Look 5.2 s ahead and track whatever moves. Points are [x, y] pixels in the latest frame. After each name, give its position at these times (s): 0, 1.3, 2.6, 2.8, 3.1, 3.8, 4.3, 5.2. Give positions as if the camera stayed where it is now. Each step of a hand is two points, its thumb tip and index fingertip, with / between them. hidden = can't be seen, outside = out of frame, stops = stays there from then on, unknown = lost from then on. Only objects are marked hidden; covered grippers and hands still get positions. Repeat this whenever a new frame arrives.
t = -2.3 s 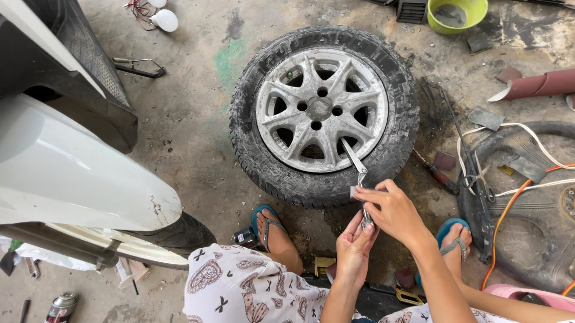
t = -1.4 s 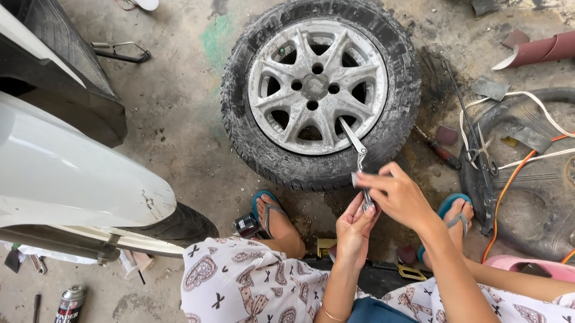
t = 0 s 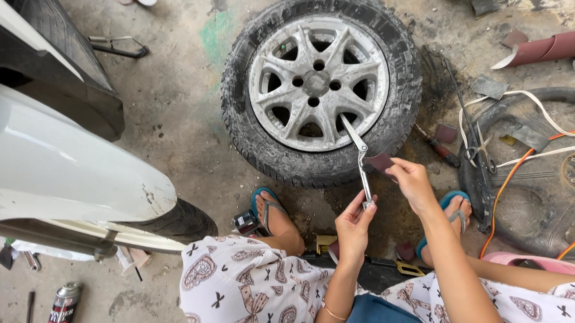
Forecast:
maroon sandpaper piece: [380, 164] [397, 185] [371, 196] [357, 194] [351, 194] [350, 167] [350, 166] [348, 190]
left hand: [374, 206]/[364, 191] [376, 211]/[359, 191] [345, 210]/[343, 197] [346, 207]/[342, 194] [345, 206]/[343, 193] [344, 205]/[342, 193] [351, 204]/[342, 192] [351, 202]/[340, 190]
right hand: [388, 169]/[381, 161] [402, 183]/[393, 176] [374, 205]/[365, 188] [361, 205]/[349, 193] [358, 203]/[343, 197] [354, 175]/[345, 167] [356, 171]/[347, 167] [357, 194]/[346, 195]

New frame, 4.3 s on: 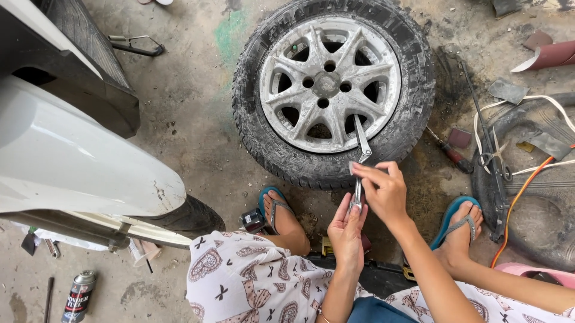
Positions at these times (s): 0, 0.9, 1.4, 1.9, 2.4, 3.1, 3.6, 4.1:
maroon sandpaper piece: [358, 169] [355, 192] [354, 189] [356, 171] [356, 176] [353, 172] [355, 170] [353, 194]
right hand: [364, 174]/[354, 170] [364, 197]/[352, 198] [365, 193]/[353, 195] [365, 175]/[353, 175] [365, 178]/[354, 178] [363, 174]/[354, 176] [365, 175]/[353, 176] [367, 197]/[354, 200]

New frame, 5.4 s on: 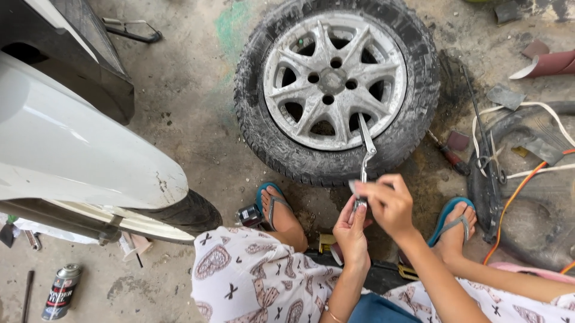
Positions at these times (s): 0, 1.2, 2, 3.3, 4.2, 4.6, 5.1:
maroon sandpaper piece: [358, 188] [374, 175] [359, 194] [359, 196] [364, 175] [363, 163] [394, 182]
right hand: [366, 192]/[358, 188] [394, 181]/[380, 171] [375, 196]/[361, 194] [370, 197]/[361, 195] [376, 180]/[367, 180] [370, 166]/[362, 168] [406, 186]/[402, 177]

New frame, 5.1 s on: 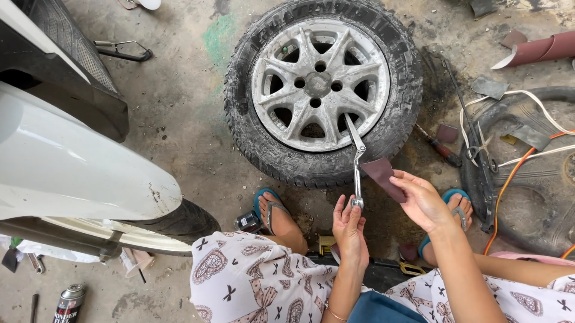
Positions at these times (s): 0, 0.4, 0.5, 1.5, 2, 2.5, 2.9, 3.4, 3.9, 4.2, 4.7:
maroon sandpaper piece: [383, 177] [381, 171] [376, 171] [350, 178] [351, 172] [354, 173] [355, 167] [355, 164] [355, 171] stops
right hand: [393, 180]/[390, 172] [391, 168]/[389, 166] [390, 167]/[389, 164] [363, 179]/[353, 177] [354, 172]/[350, 165] [352, 169]/[352, 168] [353, 163]/[354, 162] [354, 161]/[354, 161] [353, 167]/[353, 166] [353, 167]/[353, 167] [353, 171]/[356, 171]

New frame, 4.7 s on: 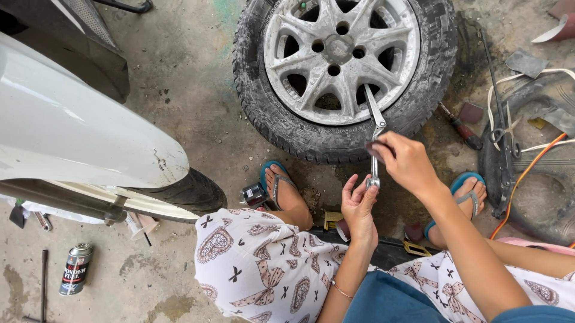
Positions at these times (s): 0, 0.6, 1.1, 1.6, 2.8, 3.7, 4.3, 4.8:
maroon sandpaper piece: [376, 151] [377, 147] [377, 139] [378, 149] [375, 150] [374, 145] [371, 157] [373, 138]
right hand: [373, 147]/[376, 147] [375, 143]/[382, 145] [377, 135]/[381, 138] [377, 144]/[380, 147] [374, 145]/[377, 147] [373, 141]/[376, 143] [372, 153]/[373, 155] [371, 135]/[374, 136]

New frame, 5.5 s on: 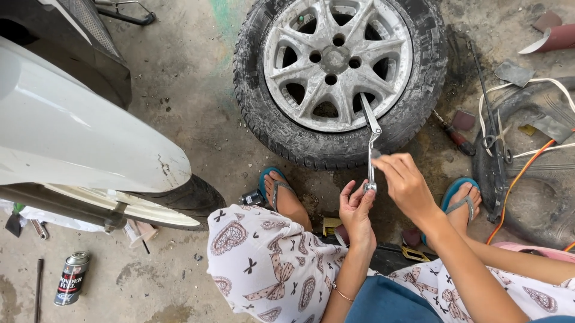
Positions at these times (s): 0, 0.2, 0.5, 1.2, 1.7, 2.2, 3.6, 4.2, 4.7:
maroon sandpaper piece: [376, 156] [376, 150] [375, 153] [372, 148] [373, 159] [377, 171] [385, 169] [383, 164] [383, 160]
right hand: [384, 165]/[374, 164] [382, 157]/[373, 156] [383, 160]/[373, 159] [382, 156]/[370, 155] [384, 169]/[369, 167] [382, 179]/[375, 179] [381, 183]/[374, 187] [380, 174]/[372, 177] [378, 170]/[372, 171]

